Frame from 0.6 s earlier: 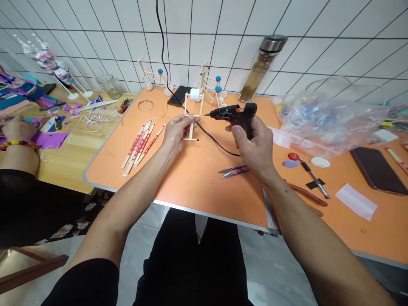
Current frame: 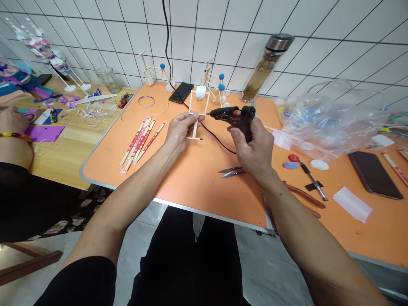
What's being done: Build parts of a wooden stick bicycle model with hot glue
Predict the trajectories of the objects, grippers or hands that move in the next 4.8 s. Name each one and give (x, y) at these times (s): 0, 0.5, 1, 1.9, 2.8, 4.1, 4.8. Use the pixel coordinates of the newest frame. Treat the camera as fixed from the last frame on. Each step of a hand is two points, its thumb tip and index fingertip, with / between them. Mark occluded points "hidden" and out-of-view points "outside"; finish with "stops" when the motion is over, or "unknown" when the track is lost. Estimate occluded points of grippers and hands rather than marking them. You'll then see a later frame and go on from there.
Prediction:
black hot glue gun: (236, 116) (236, 115) (237, 115) (237, 115) (239, 114) (245, 110) (243, 111)
right hand: (228, 128)/(233, 125) (231, 128)/(232, 125) (231, 127)/(233, 127) (231, 127)/(233, 125) (233, 127)/(234, 125) (243, 117)/(240, 125) (239, 120)/(237, 126)

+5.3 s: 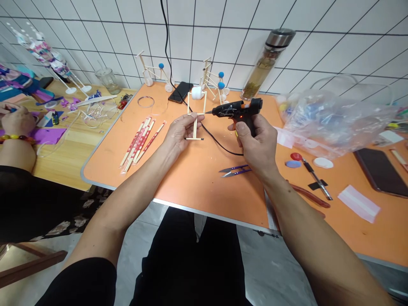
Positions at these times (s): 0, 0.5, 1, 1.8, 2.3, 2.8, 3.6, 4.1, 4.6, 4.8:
black hot glue gun: (240, 110) (239, 111) (239, 111) (239, 111) (246, 108) (248, 108) (249, 107) (251, 106) (250, 107) (246, 109)
right hand: (236, 121)/(233, 124) (235, 121)/(234, 125) (234, 122)/(233, 122) (236, 121)/(235, 125) (242, 119)/(238, 124) (245, 117)/(240, 122) (246, 116)/(243, 121) (248, 114)/(244, 120) (247, 116)/(241, 119) (241, 120)/(238, 121)

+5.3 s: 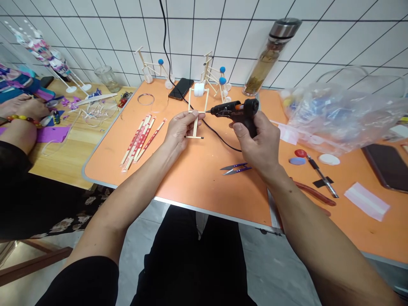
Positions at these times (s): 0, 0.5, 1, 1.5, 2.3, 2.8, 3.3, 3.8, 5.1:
black hot glue gun: (238, 110) (238, 110) (239, 111) (237, 111) (239, 111) (250, 103) (247, 104) (247, 104) (238, 124)
right hand: (233, 124)/(234, 114) (233, 124)/(234, 114) (234, 125)/(234, 116) (233, 124)/(233, 117) (233, 124)/(234, 115) (244, 117)/(239, 113) (242, 117)/(237, 117) (242, 115)/(237, 117) (228, 130)/(240, 123)

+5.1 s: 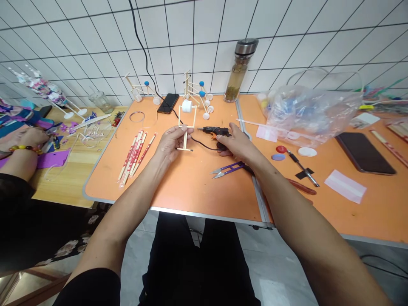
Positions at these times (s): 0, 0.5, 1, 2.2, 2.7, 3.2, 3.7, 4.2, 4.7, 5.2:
wooden stick fork with white wheel: (186, 127) (189, 128) (190, 128) (197, 127) (196, 127) (197, 127) (195, 126) (196, 125) (184, 118) (181, 119)
left hand: (188, 125)/(185, 127) (191, 128)/(188, 130) (193, 127)/(189, 130) (200, 131)/(199, 134) (198, 132)/(203, 133) (201, 132)/(201, 133) (203, 132)/(201, 131) (204, 130)/(202, 131) (191, 122)/(189, 124) (188, 121)/(186, 124)
right hand: (213, 137)/(223, 129) (214, 141)/(218, 131) (198, 140)/(196, 143) (194, 141)/(201, 151) (191, 141)/(195, 149) (194, 140)/(199, 148) (195, 137)/(201, 147) (197, 136)/(200, 147) (220, 125)/(218, 121) (214, 143)/(219, 134)

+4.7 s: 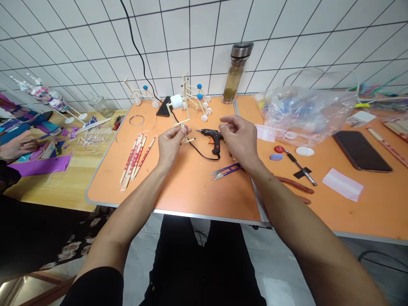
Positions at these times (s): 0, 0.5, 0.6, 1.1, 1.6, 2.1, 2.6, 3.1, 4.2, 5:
black hot glue gun: (214, 136) (212, 136) (211, 135) (215, 126) (214, 116) (220, 112) (190, 127) (195, 125) (188, 129) (188, 128)
right hand: (218, 128)/(216, 124) (213, 145)/(217, 136) (213, 144)/(217, 135) (221, 137)/(223, 129) (217, 133)/(221, 127) (222, 120)/(223, 122) (202, 137)/(204, 126) (210, 136)/(213, 122) (204, 138)/(204, 125) (203, 138)/(205, 126)

